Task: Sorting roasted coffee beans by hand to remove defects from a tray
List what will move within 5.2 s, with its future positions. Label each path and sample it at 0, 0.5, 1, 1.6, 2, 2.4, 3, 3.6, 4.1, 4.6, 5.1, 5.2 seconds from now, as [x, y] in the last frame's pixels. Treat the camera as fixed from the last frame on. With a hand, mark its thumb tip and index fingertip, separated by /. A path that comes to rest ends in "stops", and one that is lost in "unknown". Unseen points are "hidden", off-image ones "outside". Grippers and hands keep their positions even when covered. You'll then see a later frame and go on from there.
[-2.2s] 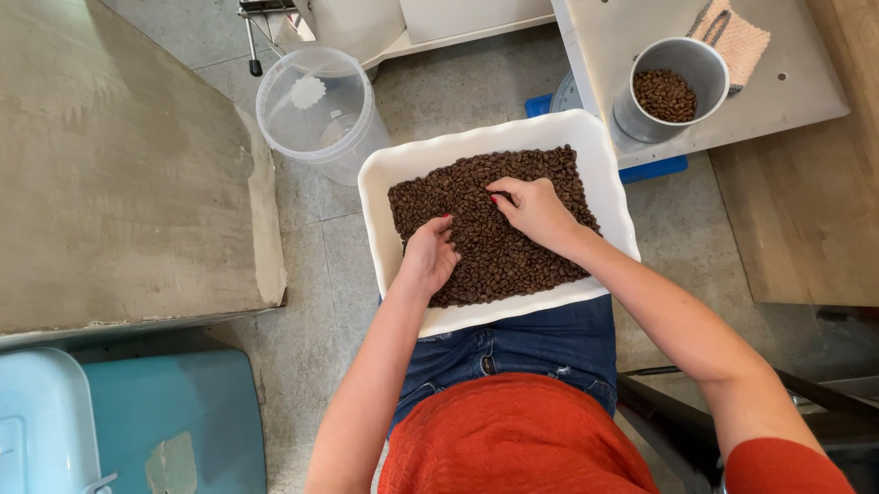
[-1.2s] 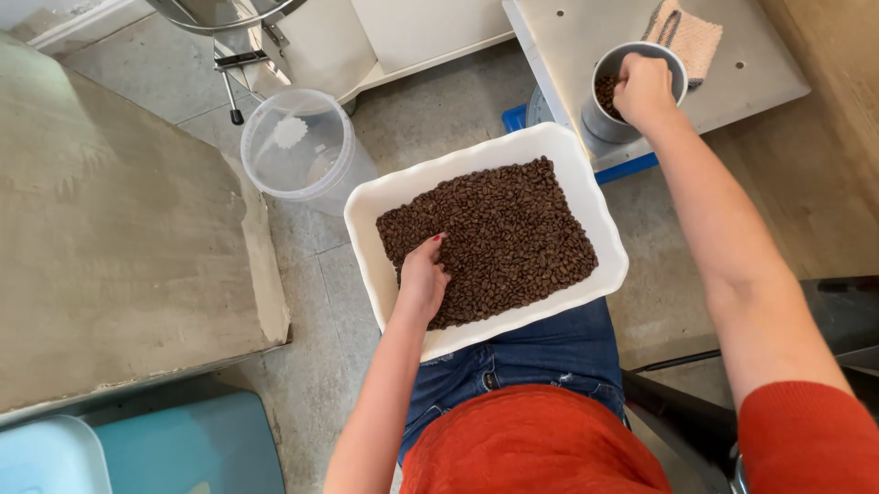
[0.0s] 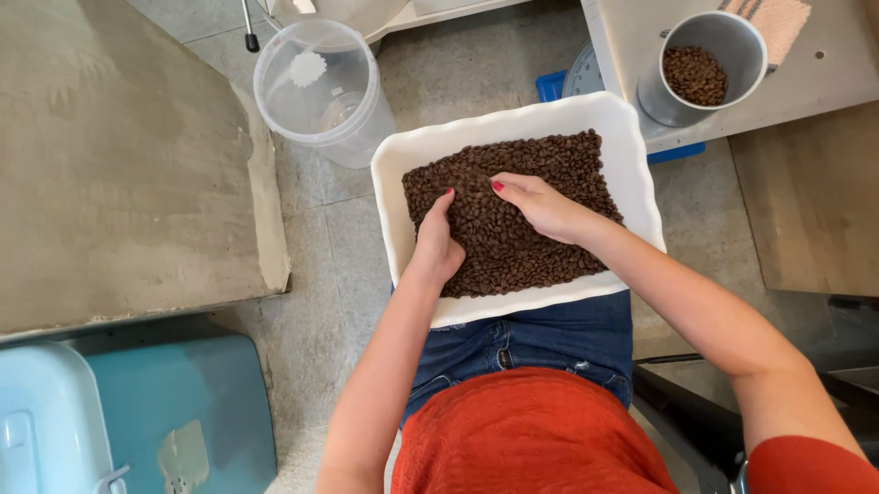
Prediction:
left hand: [463, 166]/[456, 186] [460, 187]/[462, 203] [461, 192]/[468, 205] [459, 197]/[470, 207] [455, 199]/[475, 205] [455, 197]/[474, 203] [461, 199]/[473, 209] [460, 200]/[470, 209] [457, 200]/[470, 208] [458, 197]/[475, 205] stops
right hand: [495, 181]/[492, 176] [512, 198]/[486, 194] [485, 238]/[473, 232] [499, 221]/[488, 234] [476, 250]/[467, 250] [474, 252]/[472, 251] [519, 184]/[524, 204] [532, 205]/[509, 206] [484, 235]/[477, 240] [521, 212]/[512, 225] [486, 227]/[473, 227] [493, 219]/[479, 219]

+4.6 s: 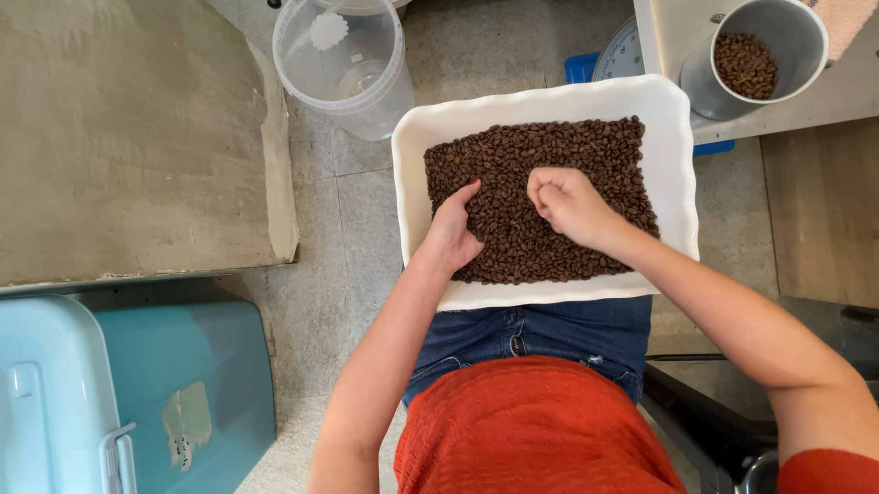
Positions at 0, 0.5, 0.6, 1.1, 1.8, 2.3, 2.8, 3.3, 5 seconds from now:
left hand: [481, 178]/[497, 188] [481, 181]/[495, 190] [485, 179]/[499, 190] [481, 180]/[503, 186] [483, 181]/[500, 189] [484, 179]/[501, 186] [489, 200]/[495, 203] [516, 202]/[524, 184] [571, 250]/[571, 242]
right hand: [547, 198]/[537, 212] [509, 212]/[495, 211] [516, 203]/[502, 203] [505, 222]/[490, 221] [550, 196]/[541, 215] [513, 218]/[500, 216] [701, 89]/[690, 96] [729, 85]/[733, 76] [620, 187]/[618, 192]

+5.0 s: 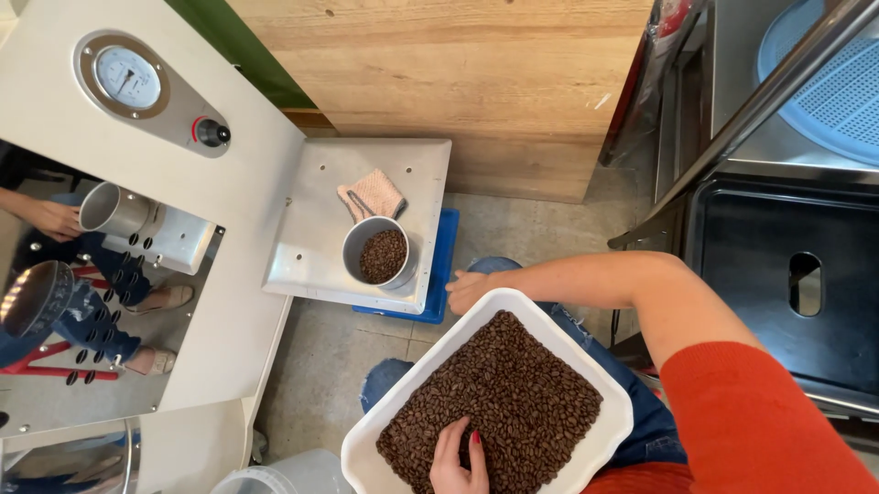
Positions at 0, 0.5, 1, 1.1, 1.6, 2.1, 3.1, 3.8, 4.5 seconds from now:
white plastic tray of coffee beans: [488, 408] [488, 408] [501, 367] [499, 357] [490, 372] stops
left hand: [474, 429]/[471, 417] [475, 422]/[467, 411] [488, 390]/[474, 364] [494, 376]/[482, 353] [432, 392]/[421, 380] [411, 373]/[416, 365] [406, 387]/[412, 377] [404, 395]/[413, 382] [397, 398]/[406, 390]
right hand: [458, 308]/[463, 308] [455, 296]/[454, 300] [550, 283]/[540, 261] [571, 292]/[557, 257] [565, 367]/[552, 323] [484, 413]/[448, 390] [518, 336]/[516, 336] [461, 357]/[452, 357] [459, 358]/[448, 364]

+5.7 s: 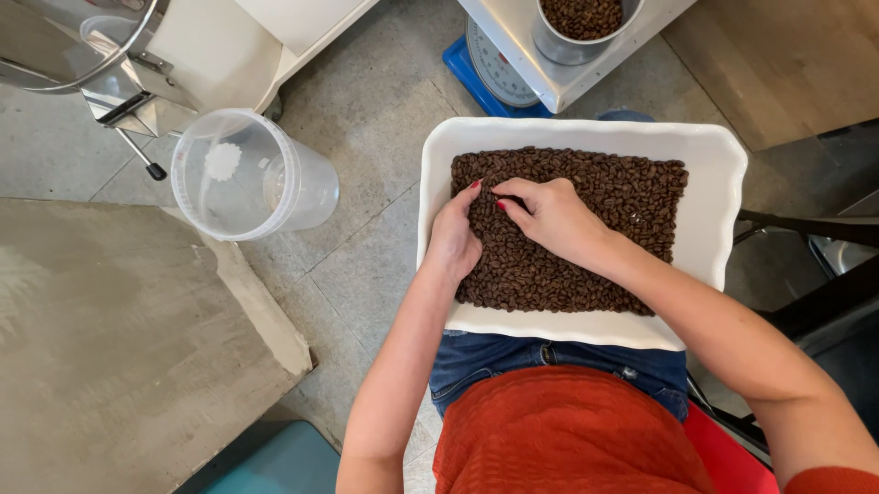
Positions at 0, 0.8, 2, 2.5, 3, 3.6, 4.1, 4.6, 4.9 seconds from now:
left hand: [479, 176]/[483, 175] [480, 182]/[498, 174] [473, 184]/[496, 175] [472, 188]/[493, 179] [474, 187]/[492, 179] [477, 186]/[499, 174] [477, 186]/[501, 172] stops
right hand: [509, 200]/[494, 195] [513, 191]/[497, 191] [519, 212]/[502, 214] [516, 224]/[499, 214] [503, 226]/[491, 223] [486, 226]/[473, 220] [485, 227]/[475, 217] [487, 225]/[481, 230] [491, 213]/[474, 212]

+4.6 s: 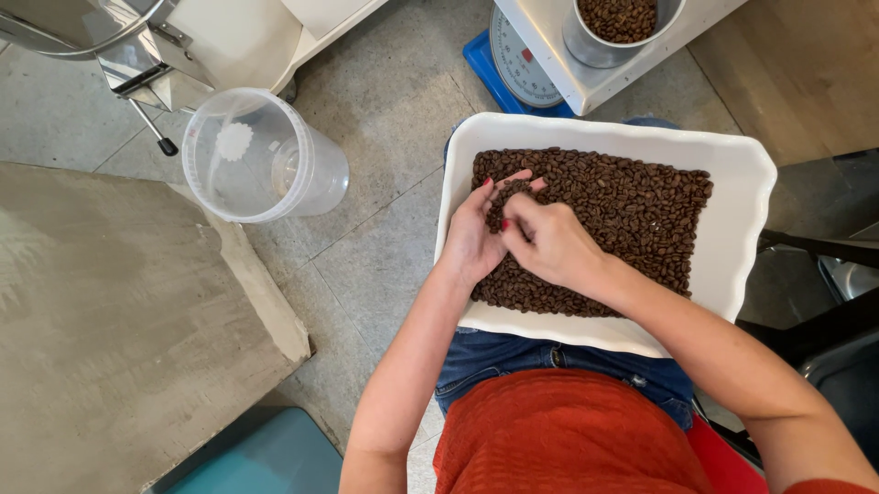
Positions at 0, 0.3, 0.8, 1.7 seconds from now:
left hand: [494, 179]/[528, 171] [490, 178]/[529, 169] [486, 190]/[512, 186] [492, 181]/[529, 174]
right hand: [507, 226]/[500, 230] [514, 214]/[496, 212] [517, 208]/[510, 207] [528, 226]/[520, 209]

